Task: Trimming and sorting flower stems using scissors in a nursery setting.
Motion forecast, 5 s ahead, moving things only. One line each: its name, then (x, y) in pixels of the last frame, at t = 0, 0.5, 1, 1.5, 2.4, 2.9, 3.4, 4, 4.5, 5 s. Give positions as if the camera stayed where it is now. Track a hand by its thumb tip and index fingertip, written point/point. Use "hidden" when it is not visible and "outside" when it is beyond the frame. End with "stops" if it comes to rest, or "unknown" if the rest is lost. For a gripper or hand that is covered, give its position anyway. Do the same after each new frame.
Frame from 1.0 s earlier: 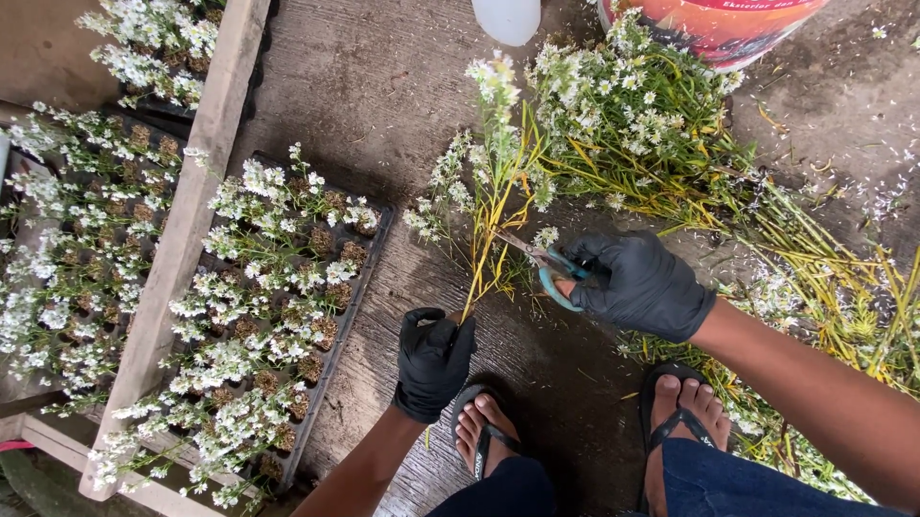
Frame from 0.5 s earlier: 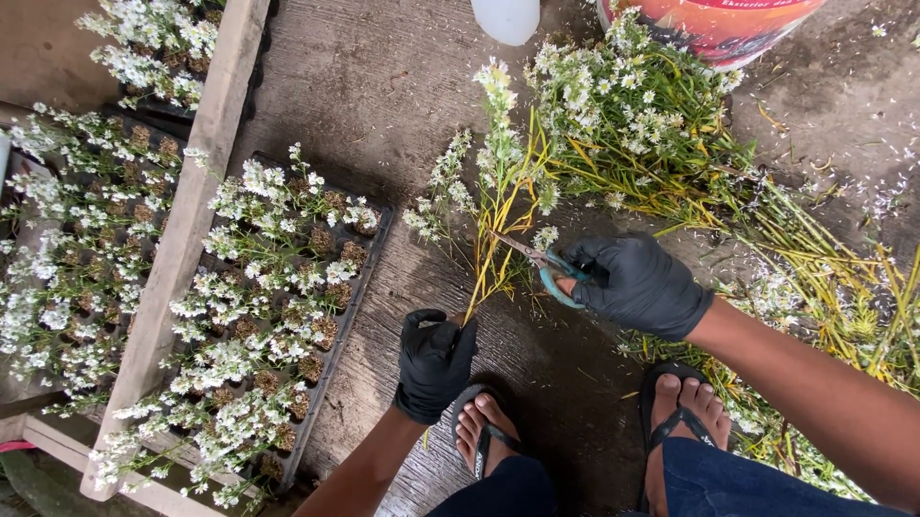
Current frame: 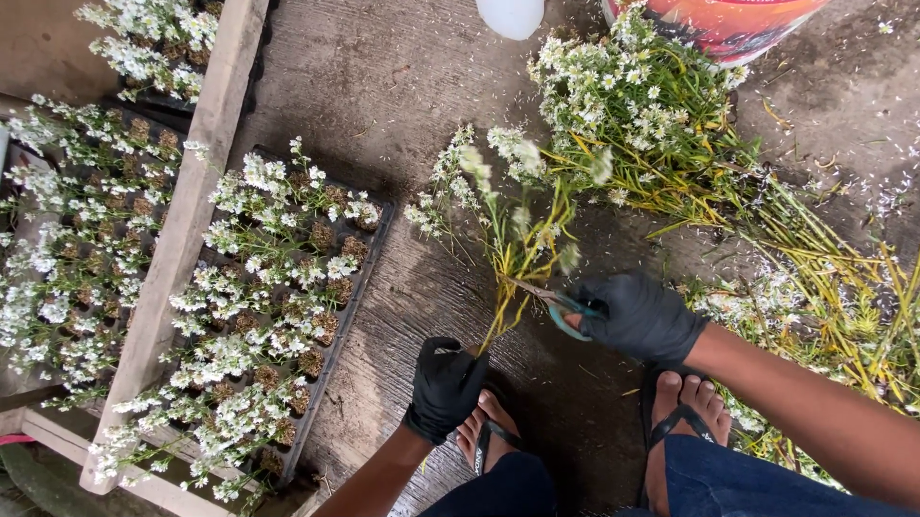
teal-handled scissors: (558, 303) (565, 313) (584, 275) (588, 277) (579, 302) (589, 301) (612, 268) (583, 266) (599, 279) (605, 295)
yellow-leaved flower stem with white blossoms: (515, 273) (522, 287) (529, 284) (533, 284) (535, 313) (518, 309) (477, 290) (498, 292) (538, 316) (478, 274)
left hand: (482, 357)/(484, 356) (488, 370)/(485, 361) (487, 373)/(484, 352) (484, 365)/(482, 348) (485, 387)/(487, 386) (479, 393)/(480, 386) (452, 385)/(459, 377) (461, 399)/(470, 404) (478, 420)/(489, 426) (456, 375)/(470, 379)
right hand: (568, 315)/(578, 310) (576, 325)/(580, 321) (583, 288)/(600, 295) (580, 289)/(617, 300) (577, 311)/(584, 320) (589, 313)/(604, 322) (610, 282)/(623, 293) (576, 274)/(595, 288) (584, 277)/(590, 285) (599, 306)/(616, 315)

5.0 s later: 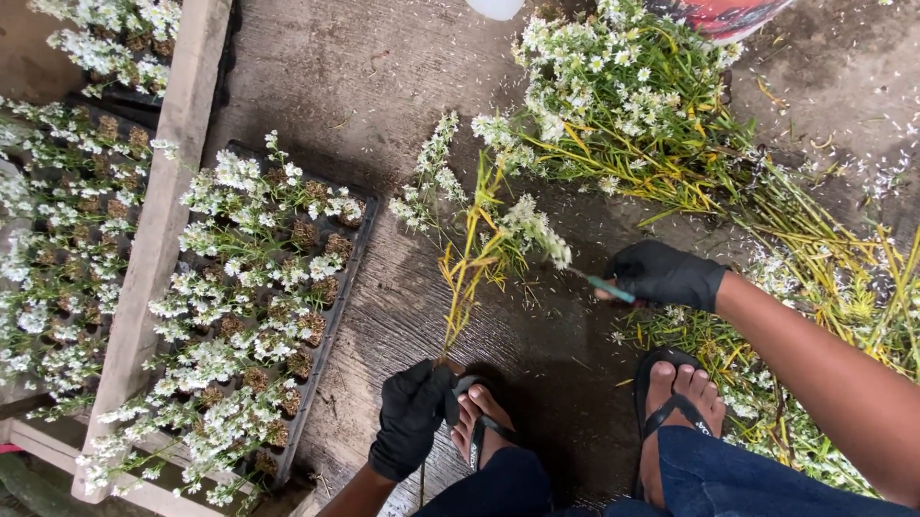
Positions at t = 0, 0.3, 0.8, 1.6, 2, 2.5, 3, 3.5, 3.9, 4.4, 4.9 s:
teal-handled scissors: (598, 283) (568, 306) (537, 302) (535, 312) (535, 316) (561, 308) (569, 305) (578, 302) stops
yellow-leaved flower stem with white blossoms: (467, 267) (459, 254) (471, 256) (481, 261) (476, 256) (491, 258) (589, 276) (773, 294) (902, 407) hidden hidden
left hand: (447, 371)/(462, 374) (435, 356)/(459, 364) (443, 358)/(467, 365) (452, 364)/(471, 369) (446, 359)/(465, 369) (456, 361)/(474, 369) (496, 372)/(504, 361) (573, 352)/(567, 301) (497, 276)/(497, 250) (457, 258)/(458, 244) (476, 284)/(466, 267)
right hand: (592, 296)/(610, 304) (577, 317)/(587, 330) (542, 307)/(547, 329) (534, 326)/(552, 337) (545, 324)/(540, 332) (582, 321)/(582, 297) (554, 323)/(551, 321) (700, 322)/(682, 325) (705, 384)/(708, 371) (823, 417)/(822, 405) (889, 350)/(883, 322)

